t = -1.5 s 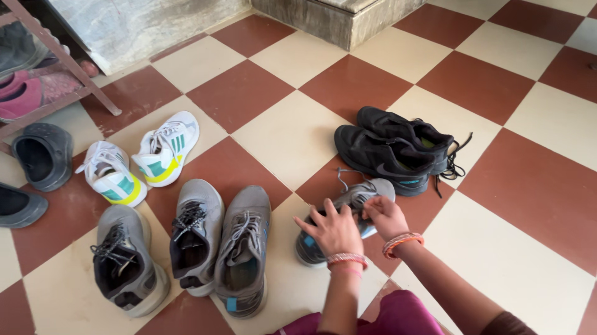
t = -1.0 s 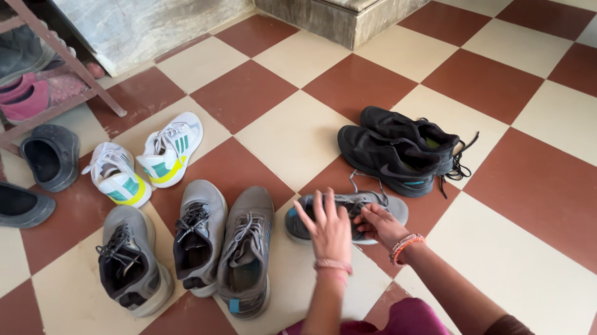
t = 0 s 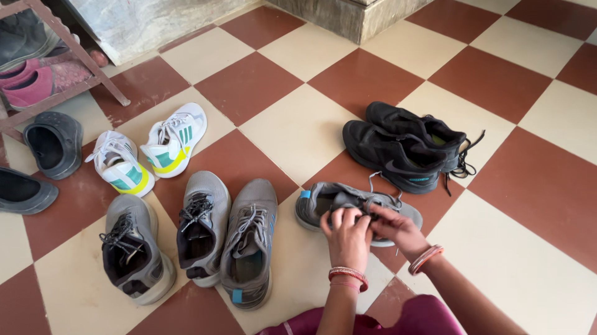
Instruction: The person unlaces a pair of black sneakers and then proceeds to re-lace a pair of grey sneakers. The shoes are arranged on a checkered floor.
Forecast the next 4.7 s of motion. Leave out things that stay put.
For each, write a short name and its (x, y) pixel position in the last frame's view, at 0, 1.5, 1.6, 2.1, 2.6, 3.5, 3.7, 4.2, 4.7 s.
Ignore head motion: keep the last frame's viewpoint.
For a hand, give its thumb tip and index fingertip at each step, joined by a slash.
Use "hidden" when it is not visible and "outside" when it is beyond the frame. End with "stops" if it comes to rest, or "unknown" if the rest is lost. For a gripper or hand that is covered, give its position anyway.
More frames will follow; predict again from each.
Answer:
grey sneaker with blue heel tab: (358, 215) (358, 208) (358, 207) (354, 211) (356, 209) (348, 204) (348, 202) (356, 197) (358, 195)
grey shoelace: (381, 199) (387, 192) (386, 192) (391, 190) (386, 191) (370, 204) (383, 205) (376, 193) (396, 199)
left hand: (371, 228)/(368, 223) (371, 206)/(368, 214) (371, 209)/(367, 218) (368, 201)/(368, 214) (345, 194)/(352, 205) (355, 214)/(358, 228) (384, 223)/(374, 232) (363, 210)/(361, 208) (370, 217)/(364, 229)
right hand: (376, 226)/(369, 210) (372, 216)/(373, 212) (371, 214)/(373, 213) (371, 218)/(371, 213) (364, 215)/(363, 209) (360, 210)/(362, 205) (362, 208)/(366, 206) (370, 208)/(370, 202) (370, 203)/(372, 199)

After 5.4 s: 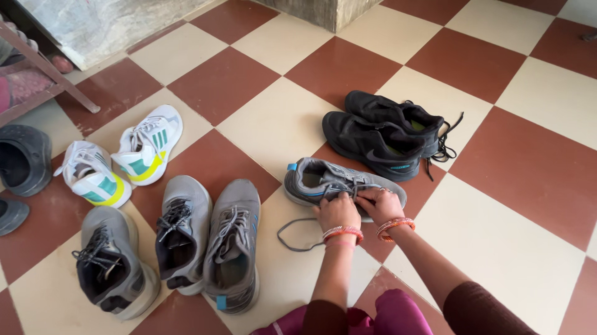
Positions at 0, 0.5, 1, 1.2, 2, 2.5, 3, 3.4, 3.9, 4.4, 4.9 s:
grey sneaker with blue heel tab: (345, 188) (340, 187) (347, 187) (346, 189) (352, 187) (359, 183) (358, 202) (359, 207) stops
grey shoelace: (341, 193) (347, 204) (345, 192) (350, 193) (361, 195) (363, 195) (371, 182) (366, 157) (351, 189) (287, 133) (353, 190)
left hand: (350, 198)/(348, 203) (345, 234)/(336, 244) (354, 196)/(347, 204) (353, 197)/(351, 203) (363, 197)/(360, 206) (357, 216)/(344, 201) (363, 219)/(348, 192) (363, 217)/(346, 197) (349, 197)/(351, 198) (331, 123)/(307, 110) (354, 199)/(350, 178)
right hand: (359, 200)/(359, 194) (354, 194)/(354, 190) (359, 200)/(360, 198) (359, 200)/(359, 196) (368, 197)/(368, 192) (368, 195)/(370, 190) (364, 126)/(362, 145) (345, 119)/(355, 129) (369, 213)/(383, 206) stops

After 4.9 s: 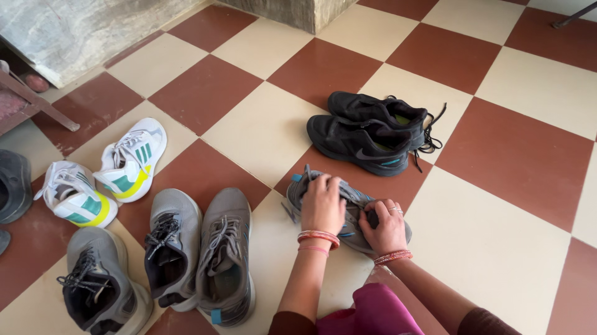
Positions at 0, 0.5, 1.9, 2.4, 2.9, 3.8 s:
grey sneaker with blue heel tab: (349, 213) (351, 212) (338, 220) stops
grey shoelace: (342, 193) (265, 201) (264, 196) stops
left hand: (344, 202)/(338, 181) (317, 189)/(311, 165) (337, 202)/(337, 197) (342, 197)/(332, 193) (342, 196)/(333, 190) (344, 202)/(331, 200)
right hand: (362, 213)/(369, 210) (367, 219)/(366, 211) (352, 205)/(356, 216) (356, 193)/(354, 203) (356, 200)/(365, 216) (370, 217)/(367, 230)

